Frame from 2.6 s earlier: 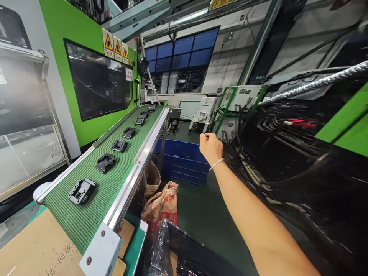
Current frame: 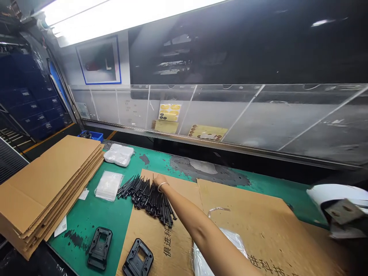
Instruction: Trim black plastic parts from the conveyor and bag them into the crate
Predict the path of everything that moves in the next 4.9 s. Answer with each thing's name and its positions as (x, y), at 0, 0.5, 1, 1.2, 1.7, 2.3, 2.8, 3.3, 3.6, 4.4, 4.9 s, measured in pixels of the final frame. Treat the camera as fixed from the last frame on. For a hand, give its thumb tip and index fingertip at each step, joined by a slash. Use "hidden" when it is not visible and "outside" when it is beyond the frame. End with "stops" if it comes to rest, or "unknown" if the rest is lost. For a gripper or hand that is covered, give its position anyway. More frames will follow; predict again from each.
thin black plastic stick: hidden (184, 200) outside outside hidden hidden hidden hidden hidden hidden hidden
right hand: (152, 178)/(154, 179) (183, 199)/(183, 206) outside unknown

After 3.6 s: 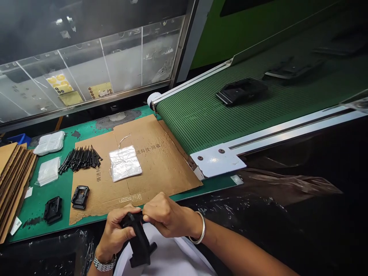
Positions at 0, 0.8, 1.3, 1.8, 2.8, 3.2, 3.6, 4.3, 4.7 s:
black plastic part: (138, 238) (129, 205) (129, 226) (126, 224) (104, 224) (110, 211) (132, 190) (134, 184) (134, 184)
thin black plastic stick: (143, 215) (135, 215) (133, 212) (138, 212) (165, 177) (170, 177) stops
left hand: (136, 230)/(136, 211) (120, 194)/(121, 186) (129, 204)/(128, 193) (122, 206)/(118, 192) (120, 212)/(126, 204) (122, 204)/(124, 198) (132, 207)/(130, 206) (118, 206)/(115, 203) (114, 190)/(114, 186)
right hand: (145, 218)/(153, 227) (137, 222)/(141, 218) (137, 213)/(144, 216) (141, 214)/(145, 222) (165, 179)/(167, 181) (144, 196)/(142, 187) (138, 183)/(134, 180) (120, 171)/(121, 172) (119, 166)/(122, 168)

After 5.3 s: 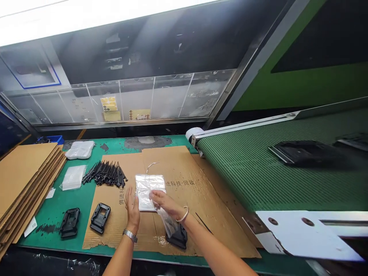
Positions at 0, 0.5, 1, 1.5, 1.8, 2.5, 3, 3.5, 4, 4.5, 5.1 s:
black plastic part: (177, 235) (177, 235) (177, 235) (177, 235) (177, 235) (177, 229) (200, 231) (208, 246) (171, 259) (167, 242) (177, 239)
clear plastic bag: (167, 219) (168, 241) (176, 251) (185, 242) (174, 235) (147, 226) (150, 229) (154, 231) (162, 238) (164, 235) (178, 240)
left hand: (139, 199)/(137, 189) (156, 220)/(157, 227) (159, 221)/(159, 218) (167, 238)/(165, 246) (161, 234)/(154, 230) (137, 230)/(140, 228) (142, 226)/(141, 230) (146, 227)/(144, 229) (153, 229)/(151, 223) unknown
right hand: (149, 193)/(152, 199) (172, 234)/(173, 243) (185, 245)/(189, 256) (173, 248)/(187, 258) (185, 228)/(189, 235) (180, 235)/(184, 242) (196, 238)/(195, 251) (202, 262)/(206, 272) (176, 257)/(177, 265) (171, 245)/(169, 248) (187, 242)/(182, 236)

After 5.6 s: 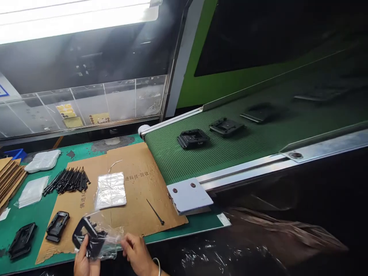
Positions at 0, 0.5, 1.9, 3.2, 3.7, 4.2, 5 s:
black plastic part: (89, 237) (87, 257) outside hidden hidden hidden hidden
black plastic part: (193, 139) (193, 139) (193, 139) (193, 139) (194, 139) (131, 224) (102, 219)
thin black plastic stick: (155, 212) (155, 212) (155, 212) (155, 212) (155, 212) (145, 214) (124, 219)
clear plastic bag: (99, 238) (92, 259) outside hidden hidden hidden hidden
left hand: (89, 233)/(94, 227) (87, 250)/(93, 248) outside unknown
right hand: (119, 245)/(124, 255) outside outside/(52, 275) outside (183, 151)/(188, 147) (139, 226)/(138, 229) (126, 216)/(124, 224)

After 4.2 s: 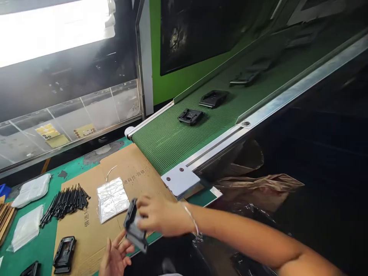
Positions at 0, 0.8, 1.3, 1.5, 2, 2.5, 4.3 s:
black plastic part: (135, 225) (107, 232) (107, 241) (111, 249) (107, 254) (109, 256) (99, 245)
thin black plastic stick: (148, 212) (127, 223) (120, 231) (122, 228) (121, 268) (119, 242) (110, 251)
left hand: (113, 238)/(122, 237) (108, 233)/(107, 228) (109, 243)/(107, 239) (113, 250)/(112, 247) (111, 252)/(113, 246) (111, 249)/(109, 249) (98, 232)/(101, 228)
right hand: (143, 224)/(143, 227) (130, 221)/(130, 229) (119, 228)/(126, 239) (122, 226)/(128, 236) (124, 254)/(133, 263) (119, 240)/(129, 252) (114, 250)/(113, 252)

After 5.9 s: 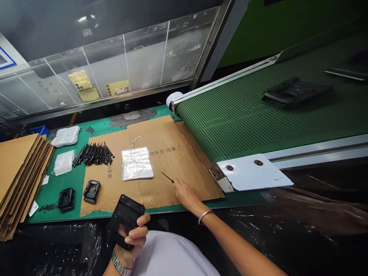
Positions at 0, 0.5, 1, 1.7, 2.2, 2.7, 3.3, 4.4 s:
black plastic part: (125, 222) (137, 215) (155, 190) stops
thin black plastic stick: (170, 179) (183, 183) stops
clear plastic bag: hidden hidden hidden (137, 163) (138, 169) (142, 183) (146, 176) (138, 186)
left hand: (130, 214)/(139, 203) (142, 205)/(152, 212) (129, 198)/(132, 197) (125, 178)/(125, 173) (130, 169)/(123, 159) (131, 173)/(134, 171) (139, 178)/(137, 175) (127, 185)/(128, 180)
right hand: (177, 185)/(174, 186) (149, 200)/(146, 198) (153, 197)/(152, 200) (131, 169)/(131, 172) (130, 154)/(133, 160) (144, 174)/(143, 183) (152, 184)/(157, 190) (156, 184)/(156, 182)

